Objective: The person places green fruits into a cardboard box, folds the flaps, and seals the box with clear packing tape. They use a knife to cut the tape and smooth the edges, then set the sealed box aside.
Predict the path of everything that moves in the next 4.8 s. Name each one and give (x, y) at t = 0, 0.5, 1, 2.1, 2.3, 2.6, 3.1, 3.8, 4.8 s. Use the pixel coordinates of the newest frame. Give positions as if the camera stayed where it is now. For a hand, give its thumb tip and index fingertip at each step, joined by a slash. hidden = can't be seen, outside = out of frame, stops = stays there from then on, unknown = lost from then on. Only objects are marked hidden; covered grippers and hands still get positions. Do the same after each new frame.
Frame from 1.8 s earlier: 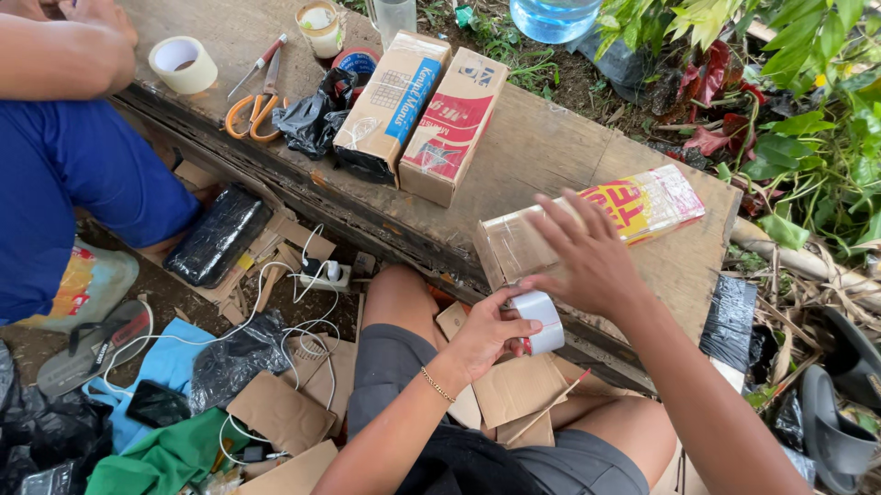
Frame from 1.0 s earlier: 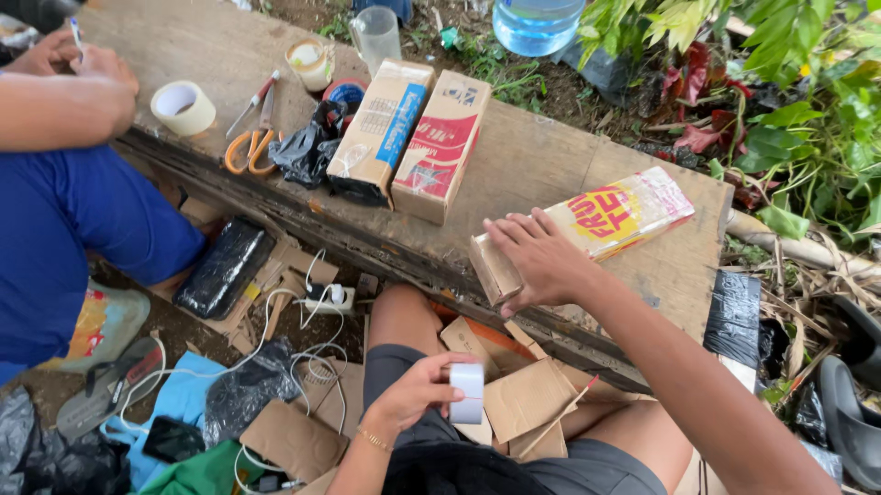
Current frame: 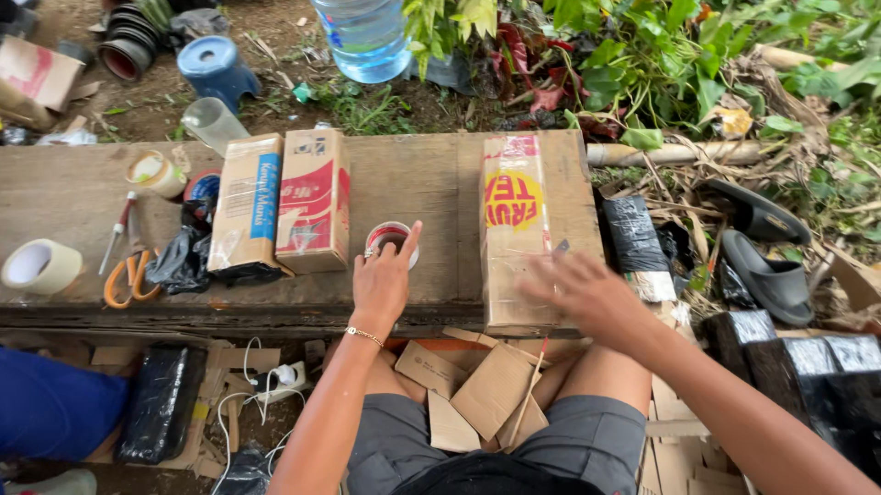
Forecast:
Fruit Tea cardboard box: (516, 230) (516, 230) (516, 230) (516, 230) (516, 230) (512, 214) stops
flat dark knife blade: hidden hidden (594, 292) (523, 309) (497, 301) (492, 299) (494, 287) (494, 296) (608, 333)
left hand: (396, 269)/(417, 222) (502, 327)/(490, 293) (482, 312)/(476, 296) (456, 295)/(457, 282) (455, 247)/(452, 222) (524, 253)/(491, 167) (518, 246)/(485, 172) (523, 248)/(489, 167) (481, 314)/(480, 307)
right hand: (573, 300)/(517, 275) (573, 297)/(571, 261) (602, 313)/(611, 295) (529, 338)/(523, 340) (500, 327)/(506, 328) (493, 325)/(497, 330) (491, 317)/(497, 323) (493, 327)/(495, 326) (590, 353)/(583, 353)

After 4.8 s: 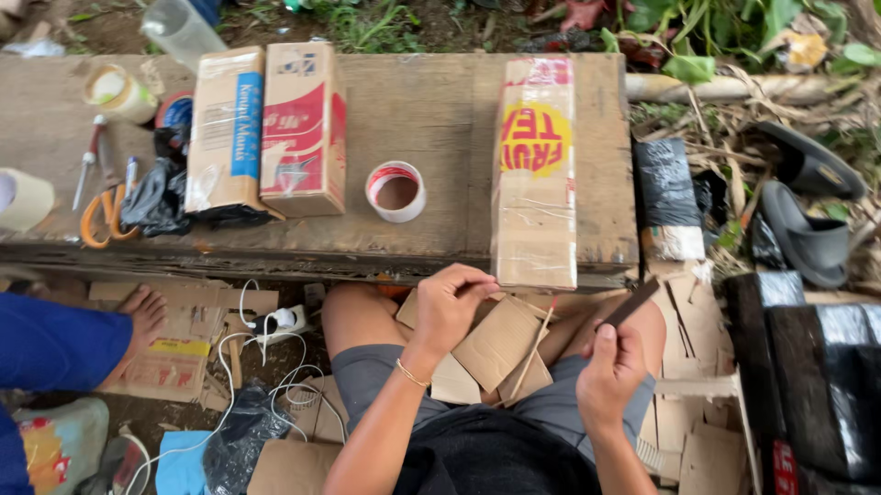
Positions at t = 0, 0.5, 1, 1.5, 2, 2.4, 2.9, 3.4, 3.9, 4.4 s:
Fruit Tea cardboard box: (535, 173) (535, 173) (521, 171) (540, 186) (552, 184) (512, 185) (523, 173) (518, 174) (530, 175) (530, 175)
flat dark knife blade: (629, 307) (631, 268) (594, 242) (614, 249) (634, 222) (604, 238) (608, 243) (505, 275) stops
left hand: (489, 287)/(488, 280) (489, 290)/(487, 278) (478, 263)/(453, 237) (562, 309)/(492, 251) (538, 320)/(520, 255) (512, 309)/(497, 262) (509, 294)/(503, 276) (445, 215)/(441, 201) (553, 199)/(488, 112) (552, 201)/(490, 115)
right hand: (608, 328)/(599, 327) (610, 290)/(603, 284) (583, 272)/(576, 269) (600, 283)/(591, 282) (623, 254)/(611, 252) (591, 269)/(586, 266) (597, 276)/(599, 272) (526, 307)/(531, 301) (523, 308)/(528, 311) (524, 312)/(528, 313)

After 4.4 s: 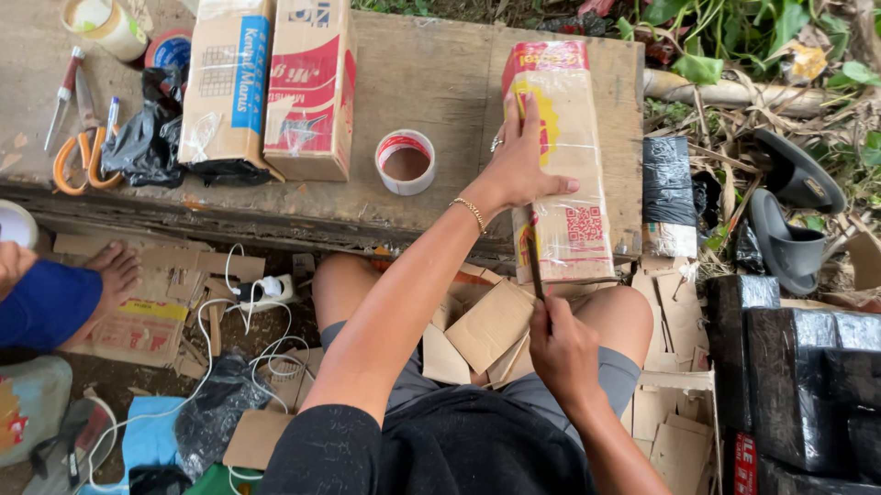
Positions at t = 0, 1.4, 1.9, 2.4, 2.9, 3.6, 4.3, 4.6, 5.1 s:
Fruit Tea cardboard box: (556, 162) (569, 177) (557, 176) (545, 198) (513, 239) (519, 299) (433, 417) (369, 429) (591, 212)
flat dark knife blade: (534, 261) hidden hidden hidden (631, 226) stops
left hand: (576, 192)/(522, 94) (499, 265)/(513, 260) (562, 279)/(527, 254) (505, 288)/(489, 258) (451, 354)/(432, 298) (454, 315)/(486, 293) (419, 376)/(435, 340) (329, 412)/(335, 359) (540, 302)/(474, 176)
right hand: (537, 303)/(541, 305) (658, 221)/(667, 214) (560, 238)/(617, 198) (594, 232)/(616, 196) (584, 245)/(531, 234) (541, 356)/(565, 295) (494, 485)/(493, 399) (482, 401)/(478, 369) (544, 359)/(550, 342)

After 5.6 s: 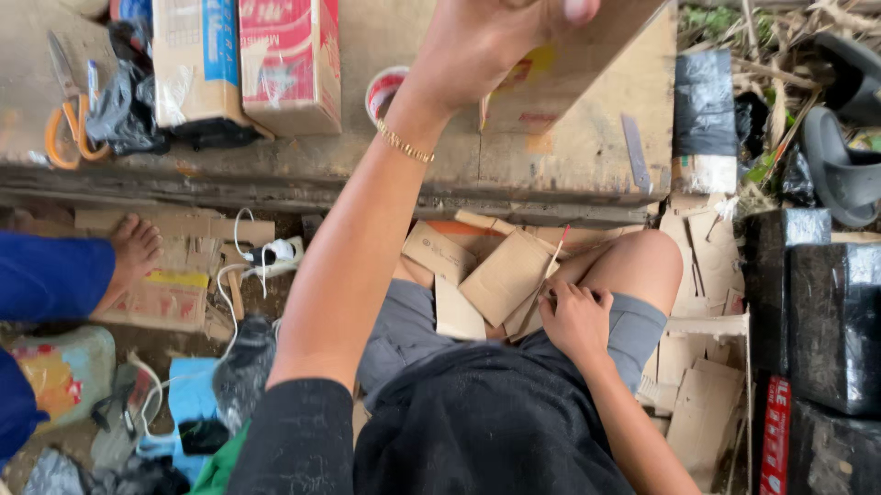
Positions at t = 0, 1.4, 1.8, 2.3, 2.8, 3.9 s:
brown rectangular cardboard piece: (507, 278) (507, 278) (527, 285) (594, 273) (555, 301) (533, 351)
pale cardboard piece: (457, 311) (457, 311) (461, 311) (466, 312) (440, 246) (479, 274)
thin wooden stick: (541, 282) (541, 282) (619, 277) hidden hidden hidden
right hand: (544, 300)/(550, 287) (484, 329)/(469, 281) (553, 278)/(556, 259) (616, 269)/(622, 255) (583, 285)/(588, 276) (526, 329)/(526, 303)

